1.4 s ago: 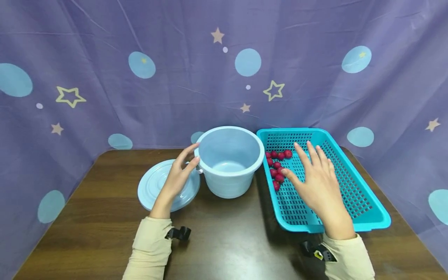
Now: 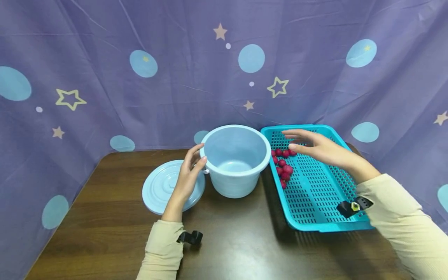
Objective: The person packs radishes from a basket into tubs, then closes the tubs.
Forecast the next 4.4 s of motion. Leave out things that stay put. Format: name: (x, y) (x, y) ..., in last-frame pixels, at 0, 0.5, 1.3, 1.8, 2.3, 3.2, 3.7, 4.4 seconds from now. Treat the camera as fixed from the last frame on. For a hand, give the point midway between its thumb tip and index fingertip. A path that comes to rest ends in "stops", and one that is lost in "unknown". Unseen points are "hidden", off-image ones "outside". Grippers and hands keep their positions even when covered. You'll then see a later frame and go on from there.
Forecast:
red radish: (288, 170) (288, 170) (286, 170) (289, 166) (290, 153) (258, 139) (244, 152) (239, 162)
right hand: (281, 140) (283, 153) (280, 172) (284, 169) (285, 155) (255, 141) (241, 154) (236, 163)

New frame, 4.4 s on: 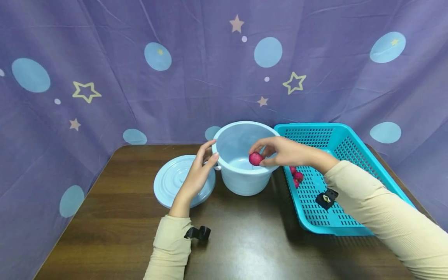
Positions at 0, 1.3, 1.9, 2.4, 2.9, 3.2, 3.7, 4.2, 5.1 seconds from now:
red radish: (299, 177) (299, 177) (298, 177) (299, 176) (301, 165) (303, 160) (296, 141) (276, 138) (255, 161)
right hand: (250, 160) (299, 162) (292, 178) (293, 179) (296, 168) (296, 162) (288, 140) (270, 138) (249, 161)

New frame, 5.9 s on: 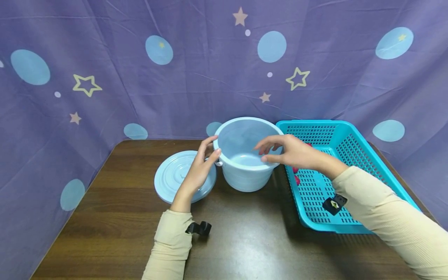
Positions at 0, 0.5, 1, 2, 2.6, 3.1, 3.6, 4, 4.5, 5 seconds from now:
red radish: (298, 180) (298, 180) (298, 180) (298, 180) (298, 180) (300, 168) (304, 150) (305, 137) (297, 129) (277, 135)
right hand: (253, 155) (273, 142) (291, 148) (289, 179) (290, 181) (294, 168) (298, 148) (298, 135) (290, 127) (271, 133)

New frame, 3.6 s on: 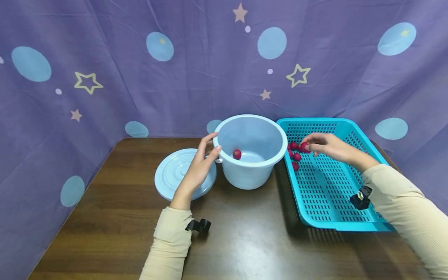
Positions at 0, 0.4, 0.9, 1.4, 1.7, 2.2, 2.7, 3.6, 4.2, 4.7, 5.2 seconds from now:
red radish: (305, 147) (306, 133) (297, 125) (276, 130) (267, 135) (260, 150) hidden hidden hidden hidden hidden
right hand: (299, 145) (299, 132) (290, 124) (272, 130) (261, 137) (254, 151) (254, 153) (279, 136) (287, 145) (290, 160) (286, 167)

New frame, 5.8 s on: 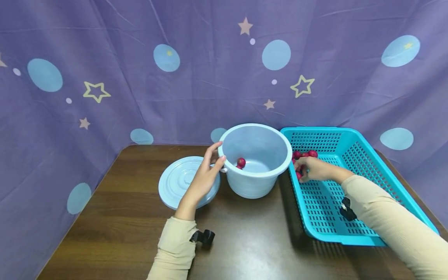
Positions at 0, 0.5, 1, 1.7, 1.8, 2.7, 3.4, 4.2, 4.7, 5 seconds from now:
red radish: (299, 175) (300, 167) (306, 162) (299, 152) (296, 151) (265, 151) (256, 162) hidden hidden hidden
right hand: (292, 177) (292, 169) (298, 163) (292, 153) (288, 152) (258, 153) (248, 163) (254, 152) (285, 132) (290, 140)

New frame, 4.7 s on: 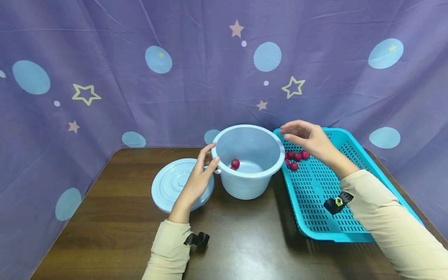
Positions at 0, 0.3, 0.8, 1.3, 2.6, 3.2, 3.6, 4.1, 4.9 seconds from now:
red radish: (294, 166) (294, 166) (294, 166) (294, 167) (295, 163) (301, 151) (299, 147) (287, 144) (259, 152)
right hand: (277, 133) (282, 140) (288, 152) (288, 161) (288, 163) (295, 152) (293, 148) (282, 145) (253, 153)

